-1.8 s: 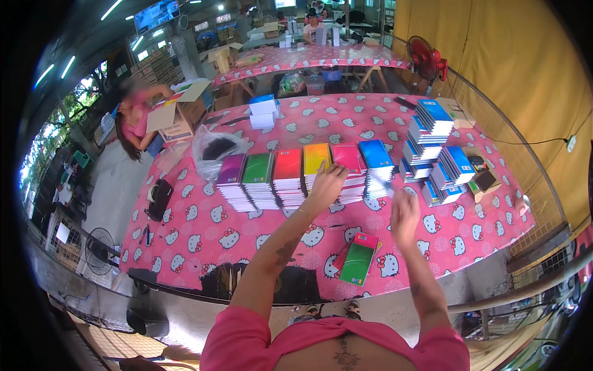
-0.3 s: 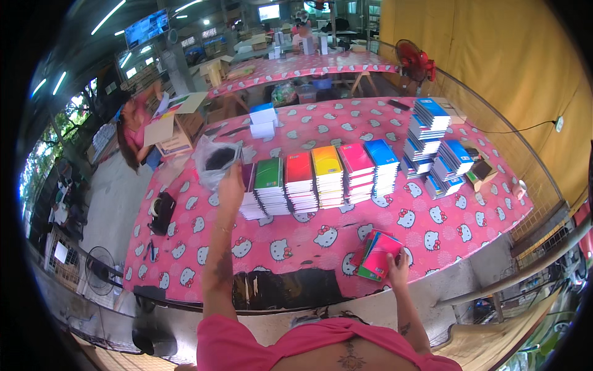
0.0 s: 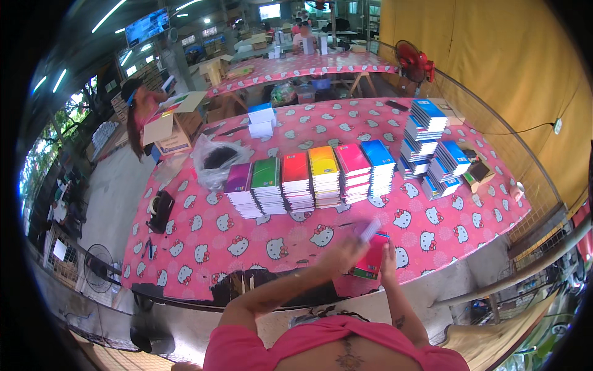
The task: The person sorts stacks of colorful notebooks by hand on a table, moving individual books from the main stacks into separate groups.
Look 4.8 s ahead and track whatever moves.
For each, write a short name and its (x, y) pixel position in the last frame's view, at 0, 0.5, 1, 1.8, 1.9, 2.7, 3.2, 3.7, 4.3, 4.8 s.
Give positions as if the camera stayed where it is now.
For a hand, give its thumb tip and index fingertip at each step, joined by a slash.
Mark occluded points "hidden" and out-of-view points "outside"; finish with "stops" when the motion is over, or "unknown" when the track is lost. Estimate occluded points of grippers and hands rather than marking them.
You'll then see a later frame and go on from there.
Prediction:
bundle of assorted spiral notebooks: (371, 259) (364, 253) (353, 257) (346, 259) (346, 260) (357, 262) (382, 281) (432, 216) (456, 143) (458, 145)
purple spiral notebook: (365, 232) (364, 247) hidden hidden hidden hidden hidden hidden hidden hidden
left hand: (359, 257)/(366, 244) (360, 246)/(356, 247) (352, 270)/(345, 243) (338, 272)/(337, 250) (340, 271)/(338, 249) (357, 277)/(358, 240) (366, 289)/(380, 269) (418, 229)/(410, 213) (444, 138)/(439, 144) (421, 170)/(413, 163)
right hand: (379, 247)/(390, 239) (365, 239)/(368, 238) (343, 269)/(368, 241) (338, 272)/(356, 250) (338, 271)/(356, 250) (341, 271)/(357, 253) (400, 254)/(367, 262) (451, 209)/(442, 203) (464, 135)/(460, 137) (481, 144)/(477, 147)

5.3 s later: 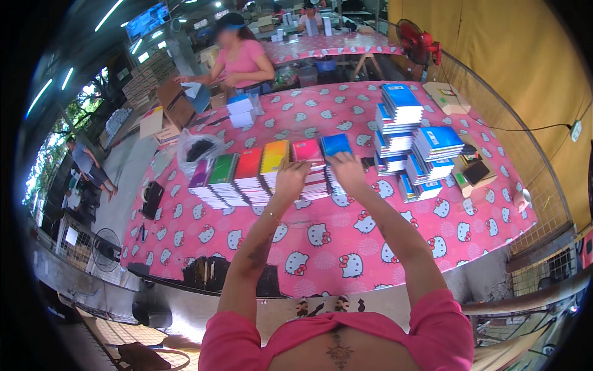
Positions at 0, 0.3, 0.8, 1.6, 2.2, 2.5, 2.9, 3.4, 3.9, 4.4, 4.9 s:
bundle of assorted spiral notebooks: hidden (333, 192) (311, 261) (311, 261) (322, 259) (327, 258) (319, 260) (293, 267) (293, 267) (320, 261) (308, 262)
pink spiral notebook: (307, 152) (290, 184) (313, 261) hidden hidden hidden hidden hidden hidden hidden hidden
green spiral notebook: hidden hidden (209, 177) (209, 177) (189, 181) (234, 210) (251, 267) stops
yellow spiral notebook: hidden hidden hidden (276, 158) (276, 158) (276, 158) (276, 158) (339, 244) (351, 245) hidden hidden
pink spiral notebook: hidden hidden hidden hidden hidden hidden (288, 160) (288, 160) (290, 161) (317, 262) (314, 257)
left hand: (301, 172)/(303, 163) (281, 171)/(281, 165) (296, 218)/(292, 208) (291, 249)/(294, 240) (223, 193)/(220, 175) (275, 242)/(278, 227) (292, 200)/(287, 179) (299, 232)/(305, 217) (292, 180)/(295, 174) (302, 272)/(309, 266) (229, 192)/(218, 170)
right hand: (327, 168)/(324, 158) (361, 202)/(357, 195) (340, 197)/(333, 187) (341, 255)/(343, 249) (331, 251)/(349, 240) (339, 253)/(355, 244) (341, 251)/(353, 244) (318, 252)/(333, 234) (322, 263)/(314, 258) (351, 265)/(355, 256) (332, 254)/(336, 244)

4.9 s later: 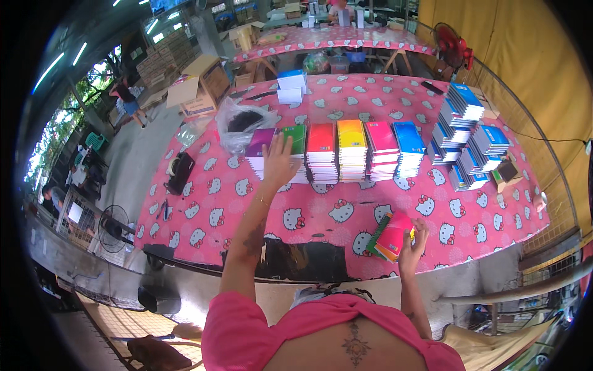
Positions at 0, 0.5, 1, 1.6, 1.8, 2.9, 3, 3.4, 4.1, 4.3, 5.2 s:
bundle of assorted spiral notebooks: (391, 237) (388, 237) (404, 233) (387, 234) (401, 243) (377, 240) (373, 241) (386, 241) (508, 139) (508, 124) (501, 130)
purple spiral notebook: (259, 142) (258, 142) (404, 227) (385, 232) (403, 241) hidden hidden hidden hidden hidden hidden
left hand: (296, 161)/(287, 136) (268, 159)/(273, 147) (401, 258)/(406, 240) (377, 235)/(375, 231) (377, 262)/(382, 242) (371, 254)/(365, 227) (371, 255)/(367, 227) (389, 259)/(382, 227) (439, 169)/(431, 154) (418, 176)/(415, 168) (406, 154)/(404, 145)
right hand: (407, 231)/(412, 221) (410, 242)/(412, 233) (416, 226)/(405, 224) (390, 230)/(388, 227) (404, 236)/(394, 236) (367, 254)/(386, 223) (368, 254)/(386, 226) (372, 254)/(384, 229) (518, 155)/(509, 152) (516, 134)/(509, 137) (424, 160)/(424, 144)

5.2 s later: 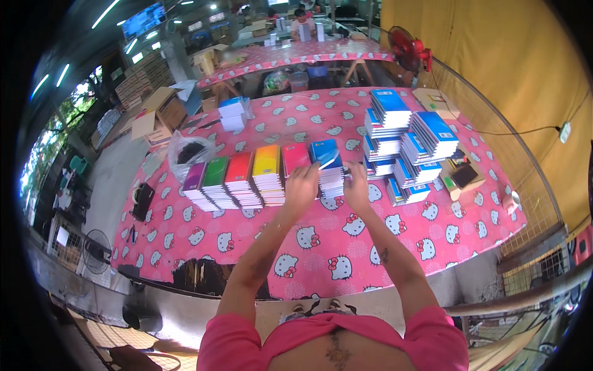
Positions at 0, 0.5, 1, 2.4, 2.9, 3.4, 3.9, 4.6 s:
bundle of assorted spiral notebooks: hidden (318, 250) (311, 251) (311, 251) (310, 253) (297, 253) (316, 252) (306, 256)
blue spiral notebook: (325, 156) (295, 228) (312, 251) (312, 251) hidden hidden hidden hidden
pink spiral notebook: hidden (293, 158) (294, 155) (312, 169) hidden hidden hidden hidden
yellow spiral notebook: (266, 160) (266, 160) (264, 156) (264, 214) (309, 251) (305, 253) (310, 249) hidden
left hand: (314, 176)/(313, 167) (288, 254)/(292, 242) (266, 178)/(264, 162) (251, 218)/(253, 212) (301, 269)/(304, 255) (268, 224)/(269, 206) (245, 205)/(247, 195) (259, 187)/(255, 172)
right hand: (345, 178)/(341, 162) (328, 259)/(324, 250) (300, 176)/(294, 162) (329, 181)/(336, 179) (329, 264)/(328, 260) (277, 250)/(289, 231) (326, 249)/(342, 235) (306, 214)/(313, 196)

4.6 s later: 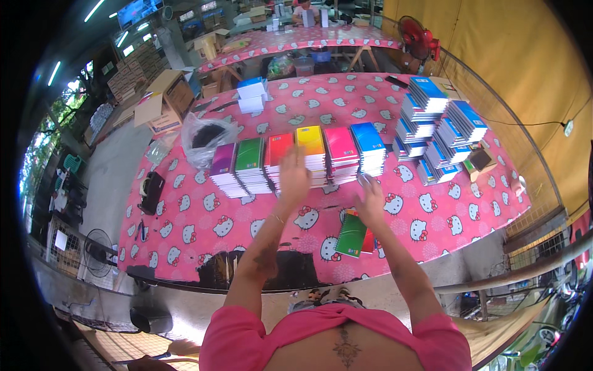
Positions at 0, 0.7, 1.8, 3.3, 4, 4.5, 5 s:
bundle of assorted spiral notebooks: (356, 236) (358, 231) (361, 231) (364, 240) (344, 239) (354, 241) (391, 232)
red spiral notebook: (279, 149) (354, 236) (354, 236) hidden hidden hidden hidden
purple spiral notebook: (223, 159) (223, 159) (224, 158) (364, 238) hidden hidden hidden
left hand: (308, 165)/(306, 150) (358, 212)/(350, 214) (236, 176)/(235, 160) (350, 255)/(356, 236) (343, 254)/(335, 228) (358, 260)/(352, 227) (391, 218)/(382, 224)
right hand: (355, 193)/(363, 175) (374, 241)/(370, 233) (371, 225)/(386, 213) (368, 230)/(363, 231) (335, 253)/(358, 223) (340, 255)/(356, 228) (408, 237)/(401, 234)

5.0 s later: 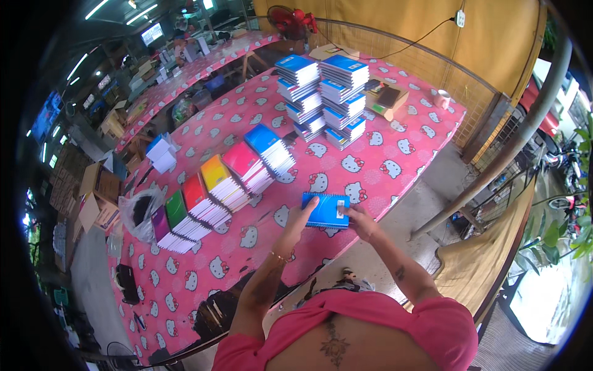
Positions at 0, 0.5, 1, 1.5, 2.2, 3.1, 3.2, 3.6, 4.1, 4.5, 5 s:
bundle of assorted spiral notebooks: (326, 211) (375, 149) stops
blue spiral notebook: hidden hidden (258, 140) (265, 134) (306, 209) (306, 209) (306, 209) (306, 209) (306, 209) hidden hidden
pink spiral notebook: hidden hidden (236, 161) (244, 153) (306, 228) hidden hidden hidden hidden hidden hidden
red spiral notebook: hidden hidden hidden (196, 189) (196, 189) (310, 226) (309, 228) hidden hidden hidden hidden
green spiral notebook: hidden hidden hidden (178, 206) (178, 206) (178, 206) (178, 206) (282, 227) (294, 230) (297, 230) hidden
yellow spiral notebook: hidden hidden hidden hidden hidden hidden hidden (196, 176) (196, 176) (207, 173) (295, 243)
left hand: (315, 198)/(316, 207) (301, 207)/(295, 205) (259, 171)/(249, 161) (246, 162)/(243, 157) (300, 243)/(296, 225) (291, 241)/(286, 222) (240, 221)/(229, 205) (246, 236)/(240, 215) (300, 250)/(298, 234) (221, 188)/(215, 172) (299, 208)/(293, 212)
right hand: (342, 206)/(339, 206) (381, 136)/(380, 142) (342, 136)/(343, 128) (277, 144)/(271, 135) (305, 198)/(298, 194) (332, 205)/(324, 198) (328, 202)/(322, 195) (284, 211)/(285, 203) (315, 200)/(325, 189) (260, 174)/(246, 164) (317, 206)/(317, 199)

